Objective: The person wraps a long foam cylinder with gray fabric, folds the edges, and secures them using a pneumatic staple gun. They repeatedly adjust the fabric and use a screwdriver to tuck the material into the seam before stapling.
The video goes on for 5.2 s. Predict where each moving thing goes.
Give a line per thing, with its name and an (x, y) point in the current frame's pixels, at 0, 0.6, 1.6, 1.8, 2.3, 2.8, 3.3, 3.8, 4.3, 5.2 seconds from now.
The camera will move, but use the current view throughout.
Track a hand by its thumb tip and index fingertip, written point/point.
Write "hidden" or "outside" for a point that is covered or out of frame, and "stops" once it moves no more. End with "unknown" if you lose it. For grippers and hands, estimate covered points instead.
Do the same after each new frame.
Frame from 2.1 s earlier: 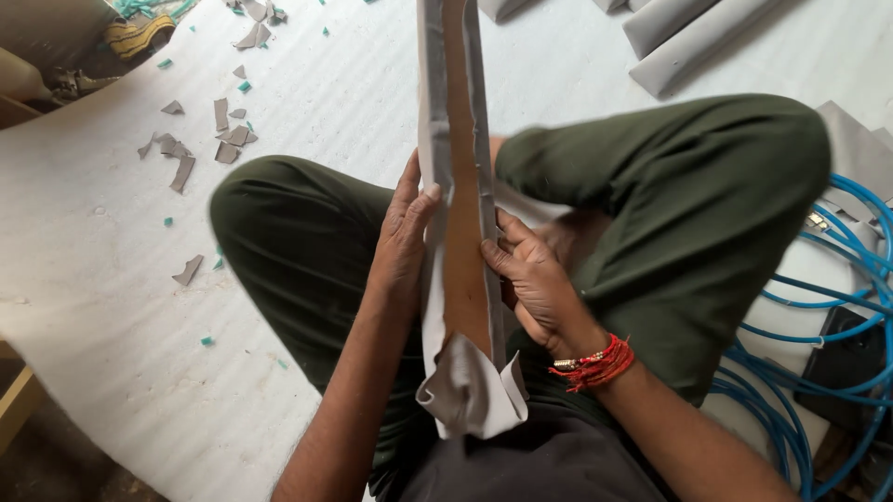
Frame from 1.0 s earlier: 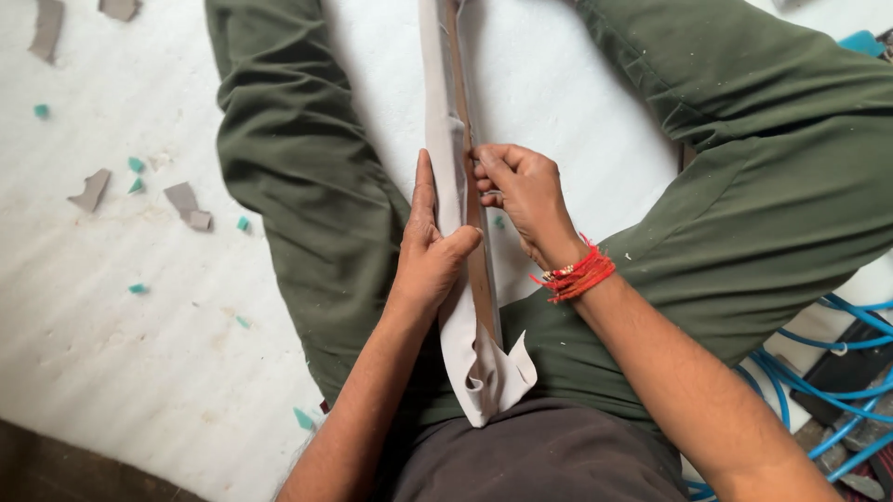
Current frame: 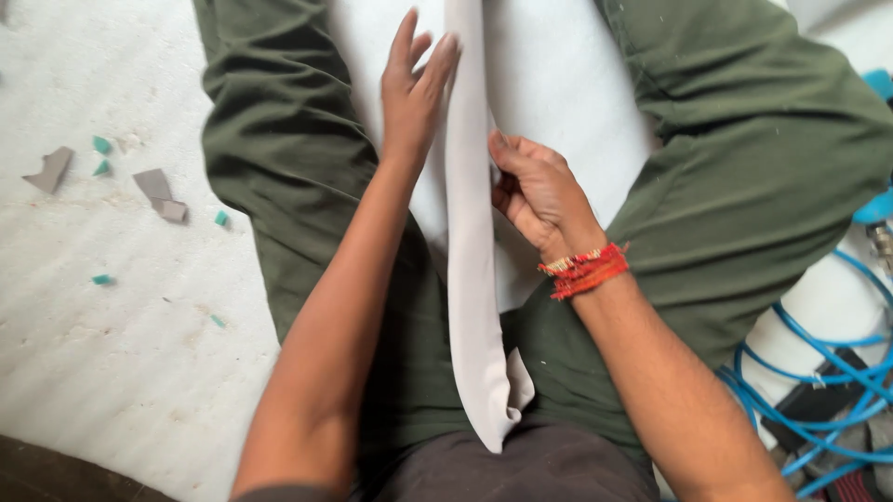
long padded board wrapped in gray fabric: (469, 174) (481, 164) (483, 171) (483, 182) (483, 183) (544, 216) (588, 161) (595, 145) (566, 109) (552, 137)
blue pneumatic staple gun: hidden hidden hidden hidden hidden (879, 162) (879, 162) (879, 162) (881, 176) (668, 196)
left hand: (450, 44)/(410, 9) outside (510, 175)/(454, 92) (503, 110)/(448, 50) (504, 147)/(455, 81) (546, 209)/(509, 86) (579, 179)/(565, 57) (563, 171)/(551, 71) (551, 159)/(531, 56) (530, 176)/(519, 67)
right hand: (498, 136)/(483, 148) (514, 139)/(498, 148) (508, 156)/(501, 161) (507, 156)/(501, 162) (507, 167)/(497, 173) (552, 228)/(538, 209) (577, 199)/(577, 166) (764, 218)/(827, 196) (801, 213)/(875, 177) (667, 272)/(680, 246)

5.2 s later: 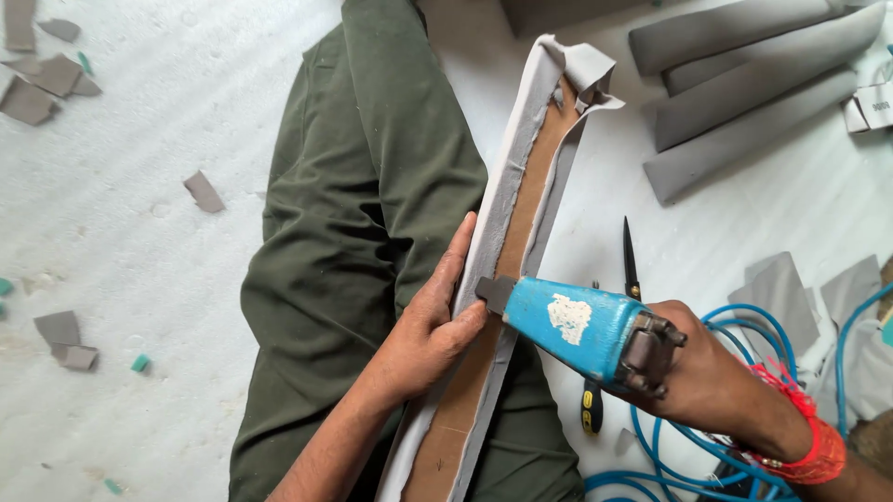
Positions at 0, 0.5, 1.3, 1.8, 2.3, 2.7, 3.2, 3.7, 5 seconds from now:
long padded board wrapped in gray fabric: (497, 279) (485, 283) (488, 286) (501, 262) (475, 266) (462, 266) (472, 279) (466, 273) (477, 279)
blue pneumatic staple gun: (593, 332) (592, 342) (605, 301) (702, 249) (685, 247) stops
black and yellow screwdriver: (592, 390) (592, 390) (592, 390) (592, 390) (592, 390) (623, 364) (560, 432) (567, 427) (597, 427)
left hand: (481, 315)/(466, 219) (478, 319)/(456, 224) (477, 329)/(453, 233) (450, 353)/(445, 279) (452, 386)/(418, 293) (448, 373)/(407, 282) (438, 374)/(415, 285) (461, 374)/(413, 278) (473, 386)/(419, 286)
right hand: (601, 385)/(608, 361) (611, 382)/(613, 339) (605, 359)/(603, 323) (687, 273)/(711, 233) (586, 359)/(615, 331) (625, 400)/(614, 356) (588, 470)/(575, 411) (604, 467)/(597, 420) (624, 470)/(611, 411)

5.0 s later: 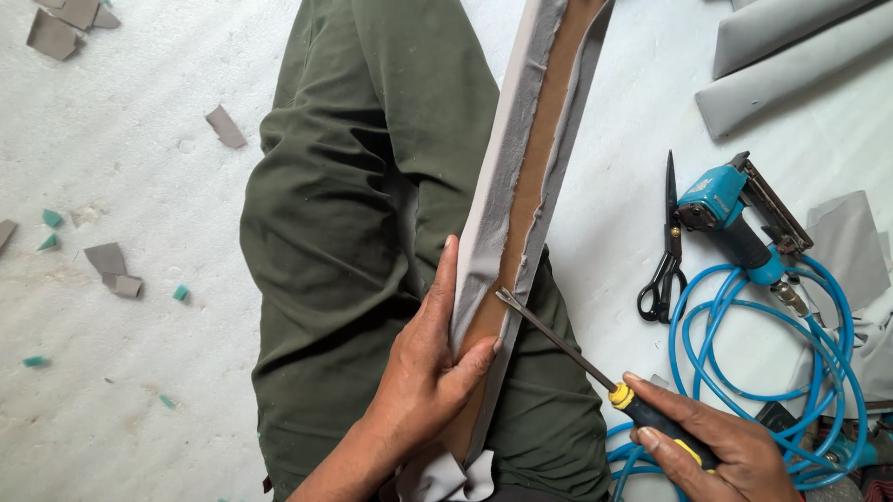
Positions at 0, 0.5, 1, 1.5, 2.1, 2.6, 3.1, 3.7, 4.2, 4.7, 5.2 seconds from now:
long padded board wrapped in gray fabric: (508, 237) (506, 234) (504, 233) (501, 233) (489, 235) (498, 233) (501, 231) (505, 231) (507, 232) (508, 229) (502, 223)
black and yellow screwdriver: (621, 396) (607, 388) (603, 391) (577, 386) (566, 398) (535, 404) (564, 381) (572, 373) (571, 346) (575, 350) (584, 363)
left hand: (496, 347)/(445, 241) (495, 344)/(444, 236) (492, 342)/(441, 243) (485, 344)/(439, 243) (483, 333)/(429, 240) (492, 332)/(439, 237) stops
right hand: (644, 439)/(635, 380) (631, 428)/(625, 382) (631, 434)/(622, 382) (594, 435)/(588, 381) (589, 433)/(571, 389) (540, 428)/(523, 389) (569, 417)/(570, 366) (573, 403)/(573, 352) (581, 372)/(576, 348) (584, 378)/(579, 354) (595, 345)/(567, 373)

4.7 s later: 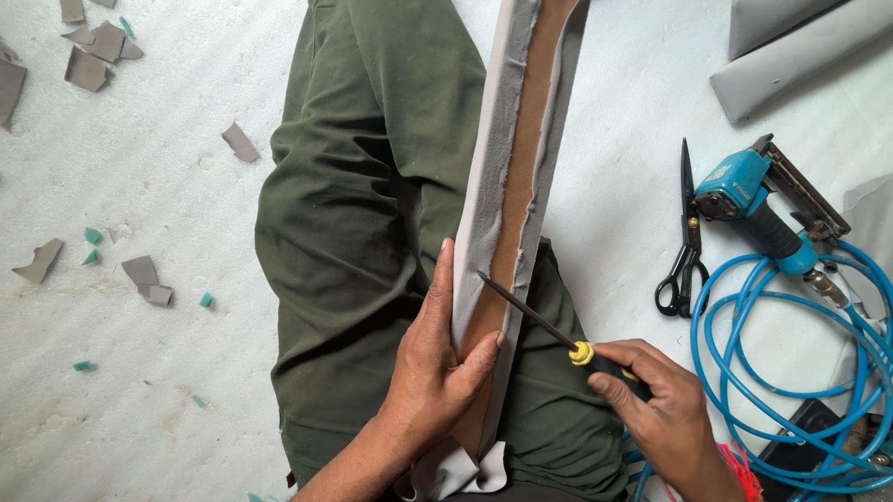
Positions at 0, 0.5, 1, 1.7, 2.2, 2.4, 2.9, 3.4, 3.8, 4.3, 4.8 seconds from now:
long padded board wrapped in gray fabric: (502, 234) (495, 229) (498, 228) (490, 213) (512, 225) (517, 229) (525, 237) (529, 230) (522, 236) (459, 223) (433, 254)
black and yellow screwdriver: (580, 353) (589, 365) (628, 291) (608, 271) stops
left hand: (494, 342)/(444, 248) (492, 336)/(442, 246) (489, 340)/(443, 250) (497, 344)/(435, 256) (497, 337)/(465, 247) (500, 339)/(480, 256) (503, 342)/(480, 275) (503, 348)/(485, 275) (499, 346)/(480, 278) (499, 422)/(421, 305) (419, 200)/(369, 137)
right hand: (592, 381)/(590, 356) (604, 347)/(576, 376) (621, 303)/(634, 293) (513, 117)/(509, 87) (529, 301)/(510, 289) (506, 291)/(501, 297) (521, 286)/(510, 290) (535, 302)/(517, 283) (520, 299)/(511, 315) (503, 265)/(484, 288) (476, 275)/(465, 290)

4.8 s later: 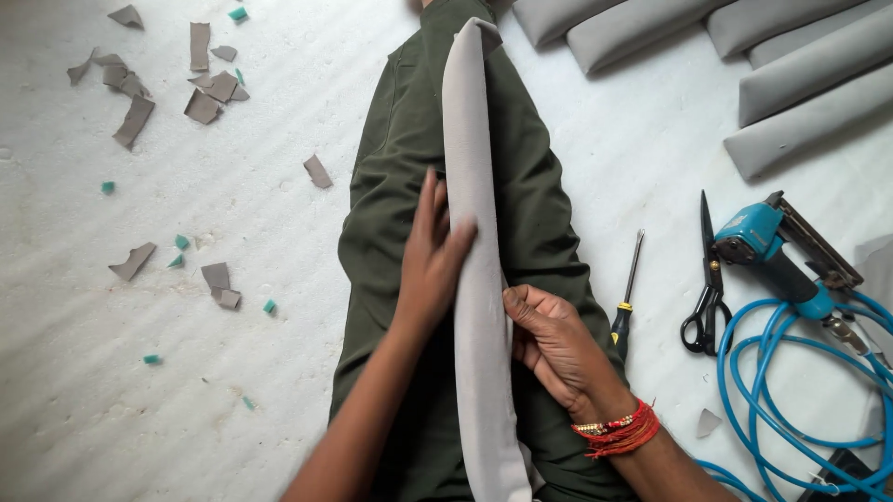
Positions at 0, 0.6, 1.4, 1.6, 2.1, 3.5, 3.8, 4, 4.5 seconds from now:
long padded board wrapped in gray fabric: (477, 272) (471, 257) (488, 263) (485, 262) (482, 269) (475, 264) (475, 261) stops
left hand: (470, 222)/(429, 172) (494, 259)/(433, 189) (513, 288)/(452, 223) (486, 279)/(448, 228) (483, 190)/(436, 153) (516, 314)/(439, 240) (496, 255)/(420, 186) (478, 91)/(416, 34) (499, 257)/(453, 189)

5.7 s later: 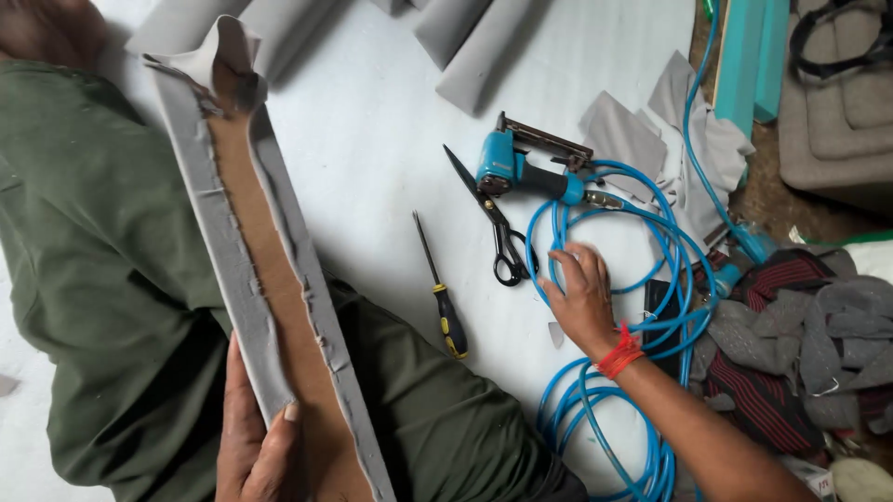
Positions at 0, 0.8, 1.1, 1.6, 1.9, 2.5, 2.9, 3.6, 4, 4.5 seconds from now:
long padded board wrapped in gray fabric: (279, 300) (301, 355) (298, 344) (306, 351) (312, 346) (308, 340) (306, 336) (293, 343) (299, 353) (314, 355)
blue pneumatic staple gun: (525, 165) (520, 170) (580, 196) (427, 400) (387, 460) (438, 344) (409, 372) (451, 285) (370, 217) (385, 222)
left hand: (293, 402)/(250, 328) (303, 427)/(254, 343) (303, 437)/(254, 338) (320, 438)/(263, 341) (324, 438)/(268, 341) (322, 439)/(269, 341) (320, 443)/(271, 342) (307, 447)/(254, 353) outside/(268, 429) outside/(296, 480)
right hand: (545, 281)/(556, 257) (531, 208)/(529, 142) (574, 259)/(586, 220) (475, 410)/(445, 382) (453, 453)/(391, 381) (498, 370)/(466, 306) (468, 388)/(452, 359) (493, 315)/(468, 267) (412, 223)/(397, 189) (386, 462)/(374, 466)

